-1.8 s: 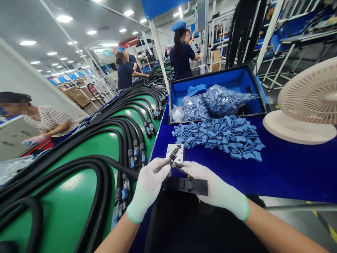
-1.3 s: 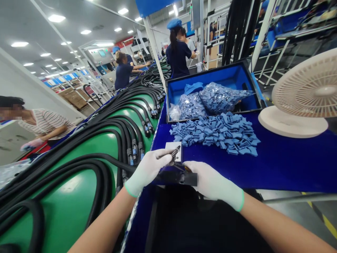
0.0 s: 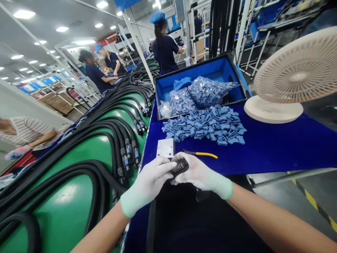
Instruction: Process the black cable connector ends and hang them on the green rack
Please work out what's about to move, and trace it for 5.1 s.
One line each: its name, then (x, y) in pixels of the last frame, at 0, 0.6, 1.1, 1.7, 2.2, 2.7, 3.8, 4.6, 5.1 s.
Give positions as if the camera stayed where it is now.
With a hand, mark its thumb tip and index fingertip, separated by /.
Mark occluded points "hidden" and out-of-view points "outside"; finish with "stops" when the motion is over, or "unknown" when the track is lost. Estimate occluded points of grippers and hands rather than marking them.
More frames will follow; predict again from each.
black corrugated hose with connector: (106, 173) (101, 151) (80, 122) (97, 123) (110, 120) hidden hidden hidden hidden
black corrugated hose with connector: hidden hidden hidden hidden hidden (51, 179) (78, 156) (90, 164) (90, 164)
yellow-handled cutting pliers: (199, 155) (199, 155) (199, 155) (199, 155) (199, 155) (199, 155) (199, 155) (194, 152) (167, 165)
small blue plastic clip: hidden hidden hidden (169, 144) (155, 144) hidden hidden hidden hidden
left hand: (169, 172)/(176, 161) (141, 163)/(147, 160) (144, 129)/(142, 126) (153, 130)/(152, 129) (156, 132)/(154, 128) unknown
right hand: (177, 185)/(174, 166) (169, 183)/(167, 172) (187, 132)/(187, 130) (170, 147)/(166, 145) (156, 149)/(164, 149) (155, 150)/(157, 150) (156, 222)/(142, 193) (199, 160)/(199, 160) (175, 178)/(156, 170)

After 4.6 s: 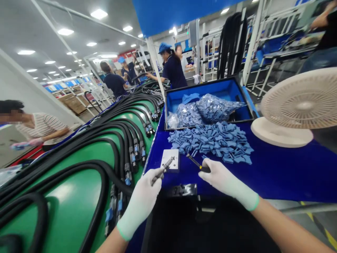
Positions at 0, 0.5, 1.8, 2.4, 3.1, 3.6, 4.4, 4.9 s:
black corrugated hose with connector: (103, 166) (103, 165) (106, 166) (98, 160) (110, 164) (108, 170) (114, 141) (114, 128)
yellow-handled cutting pliers: (200, 167) (174, 176) (178, 181) (180, 181) (202, 175) stops
left hand: (162, 178)/(165, 171) (161, 173)/(163, 168) (170, 170)/(168, 158) (167, 168)/(171, 161) (175, 185)/(184, 179) (177, 190)/(183, 175) (147, 156)/(148, 155) (163, 140)/(162, 137)
right hand: (204, 175)/(205, 176) (180, 190)/(163, 180) (187, 188)/(176, 186) (179, 185)/(181, 185) (185, 196)/(180, 173) (186, 202)/(176, 169) (205, 161)/(205, 156) (208, 165)/(204, 163)

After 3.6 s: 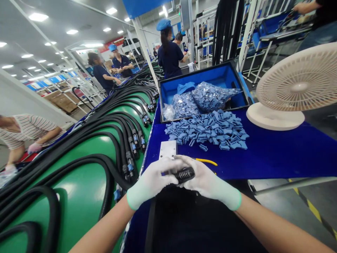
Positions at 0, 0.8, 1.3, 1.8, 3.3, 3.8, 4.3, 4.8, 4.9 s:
black corrugated hose with connector: (103, 164) (106, 135) (105, 122) (105, 124) hidden hidden hidden hidden hidden
black corrugated hose with connector: hidden hidden hidden hidden (47, 170) (103, 159) (100, 157) (98, 155) (98, 154)
yellow-handled cutting pliers: (203, 161) (203, 161) (203, 161) (203, 161) (203, 161) (203, 161) (190, 157) (172, 161) (172, 160)
small blue plastic clip: (203, 148) (203, 147) (205, 151) (161, 146) hidden hidden hidden hidden hidden
left hand: (176, 178)/(181, 163) (143, 148)/(145, 147) (158, 131)/(157, 128) (157, 133)/(156, 131) (79, 195)/(88, 195) (162, 190)/(166, 183) (161, 163)/(159, 158) (159, 158)/(160, 156) (159, 159)/(160, 155)
right hand: (185, 188)/(173, 158) (202, 149)/(202, 144) (205, 153)/(201, 151) (166, 150)/(162, 150) (137, 232)/(125, 199) (184, 196)/(186, 190) (192, 167)/(191, 164) (187, 175)/(170, 162) (186, 175)/(169, 162)

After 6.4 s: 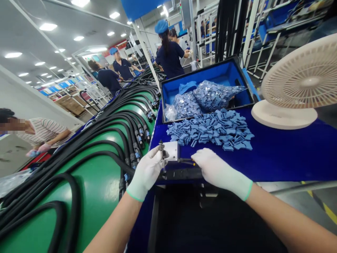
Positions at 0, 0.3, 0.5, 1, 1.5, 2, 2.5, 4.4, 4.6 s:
black corrugated hose with connector: (108, 154) (111, 155) (113, 155) (108, 164) (117, 146) (102, 121) (106, 124) hidden hidden
black corrugated hose with connector: hidden hidden hidden hidden hidden hidden hidden (55, 164) (75, 150)
yellow-handled cutting pliers: (191, 162) (202, 161) stops
small blue plastic clip: hidden hidden hidden hidden hidden (189, 149) (164, 148) hidden hidden
left hand: (162, 152)/(165, 147) (170, 162)/(171, 150) (177, 174)/(183, 167) (179, 184)/(180, 156) (147, 161)/(149, 158) (154, 132)/(153, 130) (159, 135)/(158, 133) (62, 188)/(72, 173) (106, 171)/(92, 159)
right hand: (199, 170)/(191, 164) (189, 182)/(184, 166) (185, 183)/(179, 160) (186, 189)/(175, 162) (181, 173)/(178, 168) (194, 149)/(188, 147) (167, 151)/(165, 151) (127, 249)/(122, 200) (147, 219)/(138, 197)

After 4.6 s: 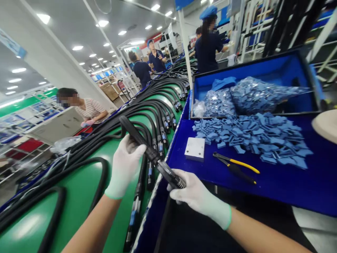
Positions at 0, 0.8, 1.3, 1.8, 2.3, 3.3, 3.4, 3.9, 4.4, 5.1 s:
black corrugated hose with connector: (125, 123) (141, 139) (133, 138) (136, 138) (138, 139) (143, 137) (143, 137) (147, 139) (144, 148) (150, 125)
yellow-handled cutting pliers: (233, 165) (233, 165) (230, 155) (203, 157) (203, 157) (201, 157) (206, 160) (224, 162) stops
left hand: (145, 146)/(134, 134) (188, 176)/(189, 178) (190, 156)/(189, 153) (193, 153)/(195, 149) (195, 148)/(194, 141) (204, 145)/(205, 139) (203, 143)/(204, 138) (207, 160)/(215, 158) (210, 169)/(214, 149) (175, 139)/(175, 137)
right hand: (174, 198)/(166, 177) (217, 183)/(217, 175) (230, 162)/(229, 162) (217, 171)/(207, 171) (216, 169)/(206, 168) (214, 167)/(209, 167) (222, 167)/(216, 168) (218, 169)/(217, 154) (218, 181)/(219, 164) (234, 156)/(232, 154)

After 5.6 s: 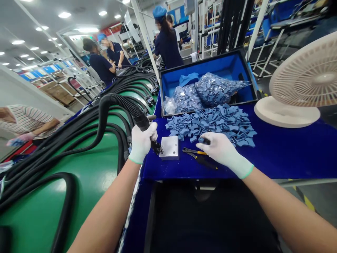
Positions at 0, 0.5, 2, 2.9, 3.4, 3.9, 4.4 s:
black corrugated hose with connector: (104, 107) (109, 110) (102, 157) hidden hidden hidden hidden
black corrugated hose with connector: hidden hidden hidden (92, 145) (70, 163) stops
yellow-handled cutting pliers: (198, 156) (198, 156) (198, 156) (198, 156) (194, 152) (173, 164) (178, 168)
small blue plastic clip: (202, 141) (173, 143) outside hidden hidden hidden hidden
right hand: (198, 143)/(199, 138) (173, 146)/(175, 148) (162, 147)/(161, 148) (168, 210)/(154, 191) (203, 160)/(202, 159) (182, 180)/(157, 171) (183, 180)/(178, 178)

